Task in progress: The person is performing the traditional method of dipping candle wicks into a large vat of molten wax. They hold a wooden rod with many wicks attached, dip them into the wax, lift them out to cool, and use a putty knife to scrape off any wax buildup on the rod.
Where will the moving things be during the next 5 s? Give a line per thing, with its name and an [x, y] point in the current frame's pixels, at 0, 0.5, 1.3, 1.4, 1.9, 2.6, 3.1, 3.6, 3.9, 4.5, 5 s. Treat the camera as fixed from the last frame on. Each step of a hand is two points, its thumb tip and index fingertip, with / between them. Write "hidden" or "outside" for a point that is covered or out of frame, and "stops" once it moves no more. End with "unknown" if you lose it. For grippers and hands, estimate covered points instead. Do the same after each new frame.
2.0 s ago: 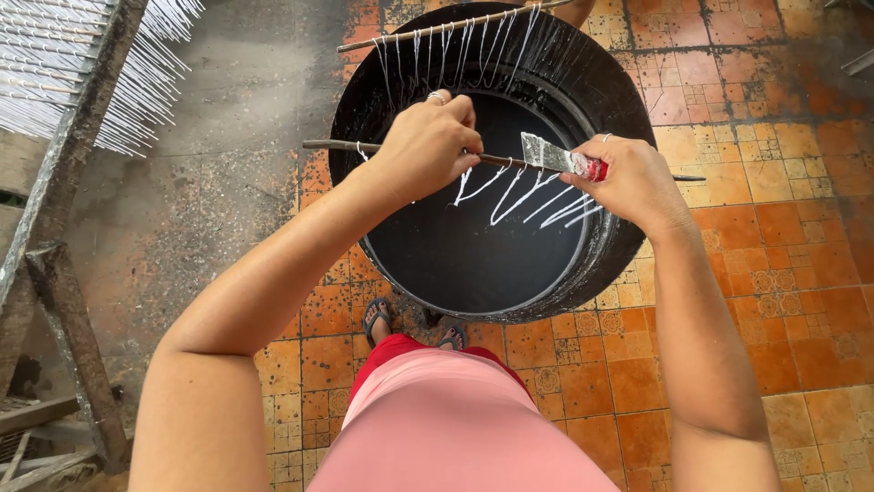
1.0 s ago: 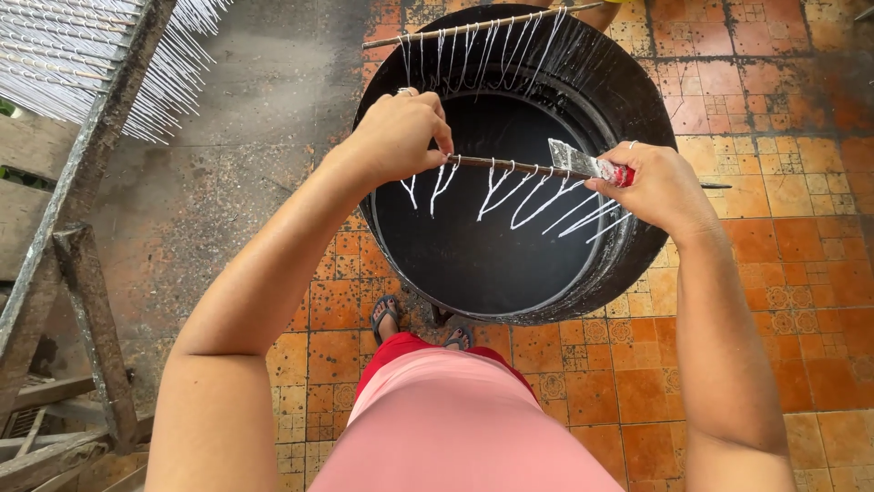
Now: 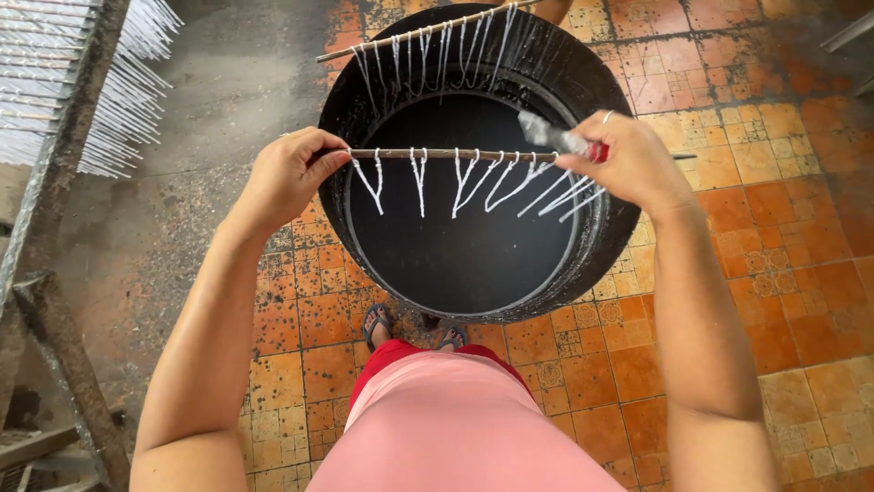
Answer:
wooden rod with white wicks: [492, 156] [499, 154] [498, 152] [497, 152] [493, 166] [489, 164] [486, 152] [485, 147] [484, 134] [484, 123] [476, 93]
putty knife with red and wooden handle: [574, 142] [622, 139] [628, 141] [627, 144] [610, 147] [604, 156] [657, 143] [620, 150] [662, 200] [542, 204] [538, 223]
left hand: [345, 156]/[348, 155] [337, 147]/[339, 152] [338, 139]/[341, 145] [335, 139]/[339, 147] [331, 145]/[336, 153] [327, 151]/[332, 155] [320, 146]/[324, 148] [319, 142]/[322, 144] [317, 139]/[321, 145] [304, 137]/[305, 144] [277, 125]/[278, 130]
right hand: [564, 172]/[573, 152] [610, 165]/[615, 153] [620, 168]/[622, 158] [618, 168]/[621, 161] [600, 176]/[607, 159] [592, 179]/[601, 164] [633, 157]/[643, 141] [600, 162]/[616, 142] [645, 192]/[642, 192] [534, 205]/[547, 213] [529, 234]/[537, 232]

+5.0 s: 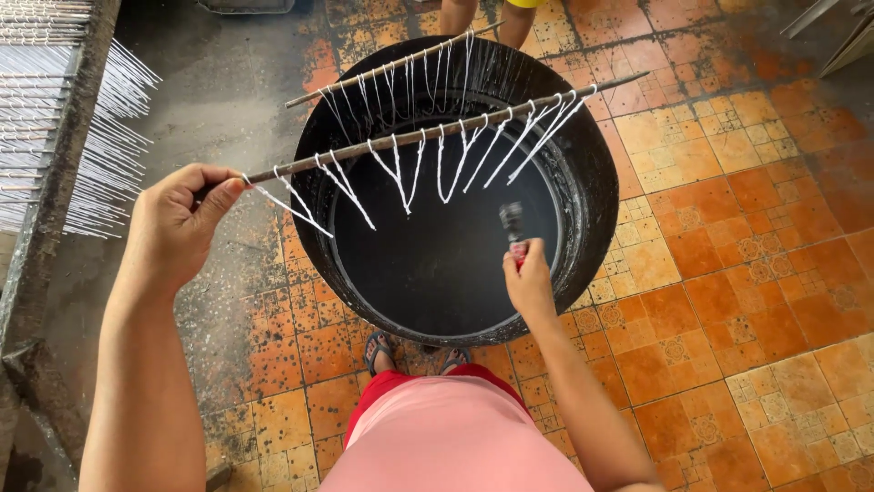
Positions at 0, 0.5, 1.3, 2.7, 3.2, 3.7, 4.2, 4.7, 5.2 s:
wooden rod with white wicks: [432, 133] [427, 148] [434, 133] [420, 125] [433, 134] [450, 118] [450, 119] [470, 123] [476, 113]
putty knife with red and wooden handle: [516, 243] [530, 176] [499, 234] [497, 225] [481, 187] [471, 237] [473, 217] [436, 210] [444, 260]
left hand: [240, 185]/[243, 189] [246, 196]/[250, 201] [241, 184]/[245, 190] [233, 186]/[237, 192] [248, 186]/[255, 191] [252, 175]/[259, 181] [256, 182]/[267, 187] [277, 190]/[288, 196] [276, 183]/[287, 190]
right hand: [508, 255]/[516, 252] [521, 187]/[534, 182] [501, 247]/[509, 245] [489, 241]/[499, 250] [475, 199]/[484, 196] [475, 253]/[484, 254] [464, 229]/[470, 227] [437, 222]/[444, 221] [450, 277]/[460, 274]

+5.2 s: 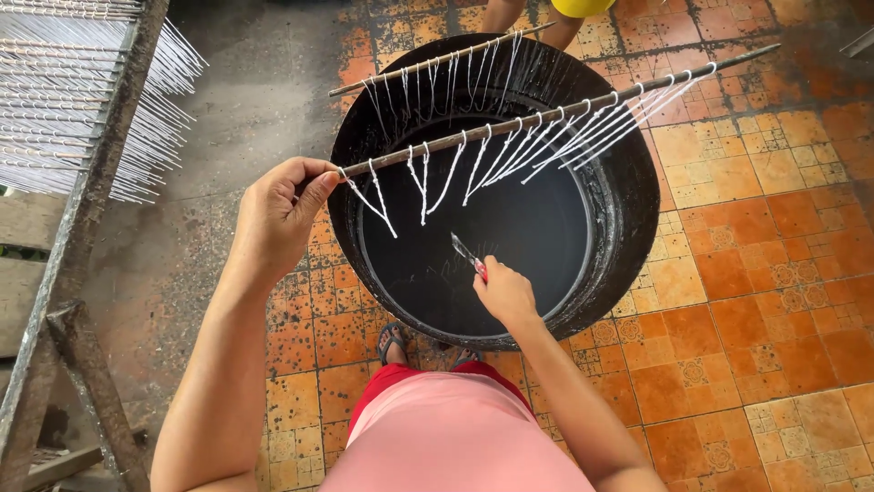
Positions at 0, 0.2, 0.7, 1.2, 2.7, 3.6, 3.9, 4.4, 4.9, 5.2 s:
wooden rod with white wicks: [535, 119] [533, 123] [541, 119] [543, 117] [551, 121] [556, 111] [540, 112] [541, 116] [563, 111] [578, 104]
putty knife with red and wooden handle: [474, 261] [508, 238] [482, 254] [507, 220] [474, 209] [518, 213] [481, 187] [488, 176] [439, 227] [443, 242]
left hand: [329, 173]/[337, 181] [331, 176]/[339, 183] [334, 176]/[342, 183] [335, 172]/[343, 179] [368, 170]/[376, 177] [375, 166]/[382, 170] [372, 163]/[379, 168] [375, 164]/[380, 171] [389, 158]/[394, 166] [398, 150]/[404, 159]
right hand: [478, 278]/[488, 276] [501, 250]/[507, 250] [484, 267]/[495, 267] [503, 231]/[512, 231] [468, 218]/[475, 217] [488, 248]/[498, 262] [457, 209]/[468, 233] [457, 191]/[468, 217] [433, 235]/[442, 236] [441, 255]/[451, 252]

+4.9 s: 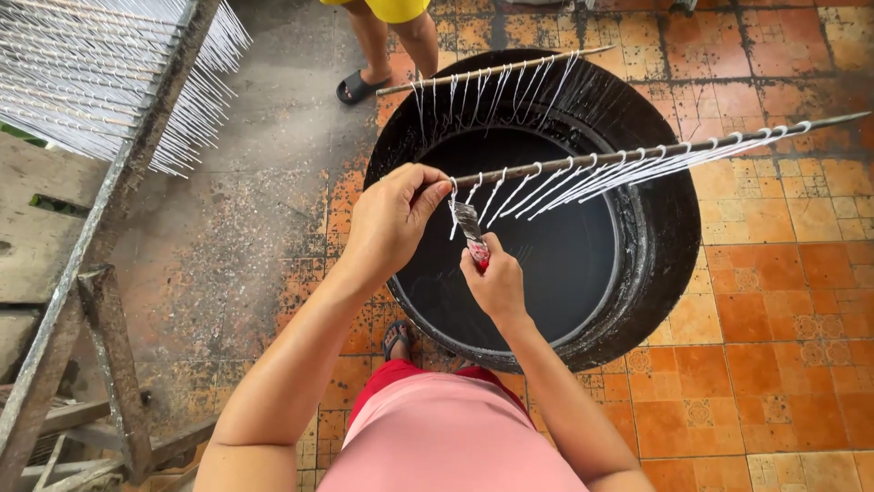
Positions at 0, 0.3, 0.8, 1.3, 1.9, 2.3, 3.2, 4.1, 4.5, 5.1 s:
wooden rod with white wicks: [635, 154] [655, 152] [592, 117] [67, 189] outside outside outside outside outside outside
putty knife with red and wooden handle: [475, 245] [473, 257] [534, 286] [405, 135] outside outside [107, 143] [122, 140] stops
left hand: [446, 179]/[448, 186] [458, 173]/[460, 182] [339, 181]/[350, 187] outside outside outside outside [23, 149]/[9, 116] [38, 155]/[30, 122] outside
right hand: [469, 253]/[477, 255] [470, 270]/[480, 268] [538, 318]/[547, 307] [387, 84]/[413, 58] outside outside [89, 146]/[102, 147] [106, 145]/[117, 145] stops

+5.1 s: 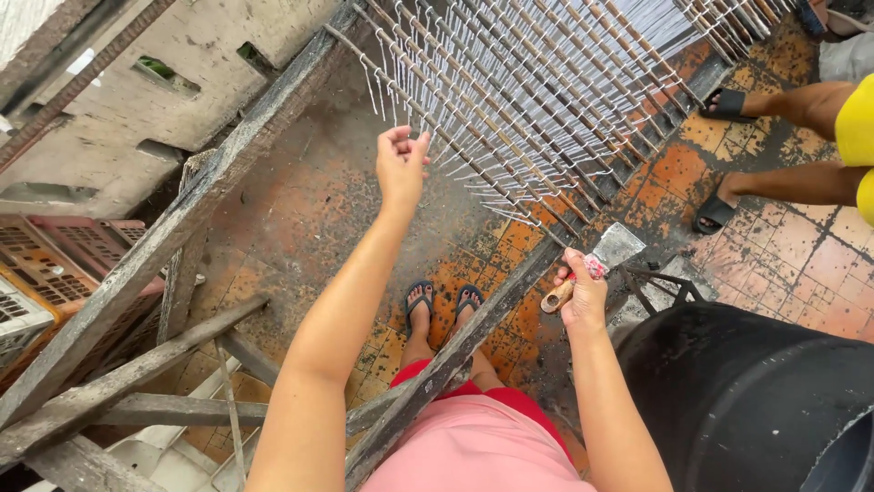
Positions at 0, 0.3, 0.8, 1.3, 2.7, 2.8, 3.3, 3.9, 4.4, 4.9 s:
wooden rod with white wicks: [447, 139] [450, 142] [456, 141] [455, 137] [492, 197] [492, 197] hidden hidden hidden hidden
putty knife with red and wooden handle: [593, 267] [593, 267] [593, 266] [596, 264] outside outside outside outside outside outside
left hand: [427, 135]/[410, 134] [435, 129]/[432, 134] [447, 122]/[443, 118] [409, 117]/[420, 100] outside outside outside outside outside outside
right hand: [566, 253]/[571, 253] [567, 255]/[570, 254] [568, 252]/[571, 253] [570, 250]/[573, 251] outside outside outside outside outside outside

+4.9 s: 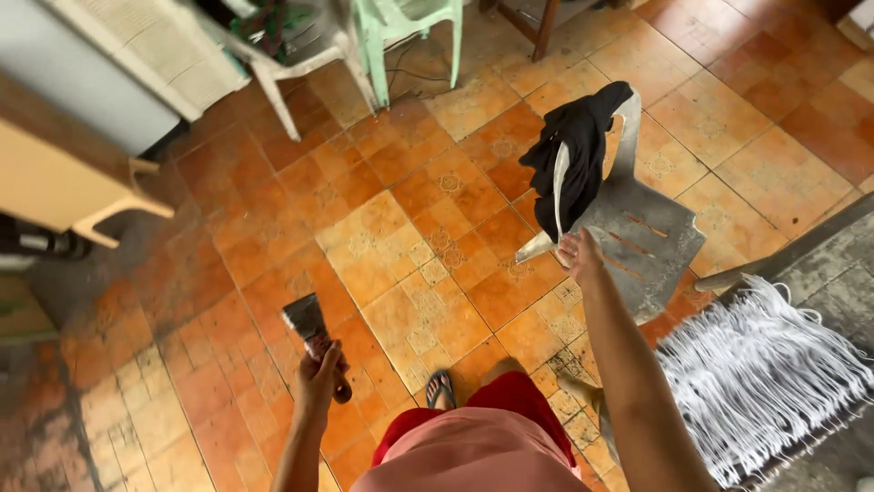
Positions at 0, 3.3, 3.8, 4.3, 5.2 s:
putty knife with red and wooden handle: [317, 344] outside outside [636, 66] outside
black cloth: [574, 150] hidden hidden [554, 182] [554, 182]
left hand: [339, 343]/[342, 354] [580, 1]/[572, 8] [560, 3]/[551, 13] [634, 81]/[624, 87] outside

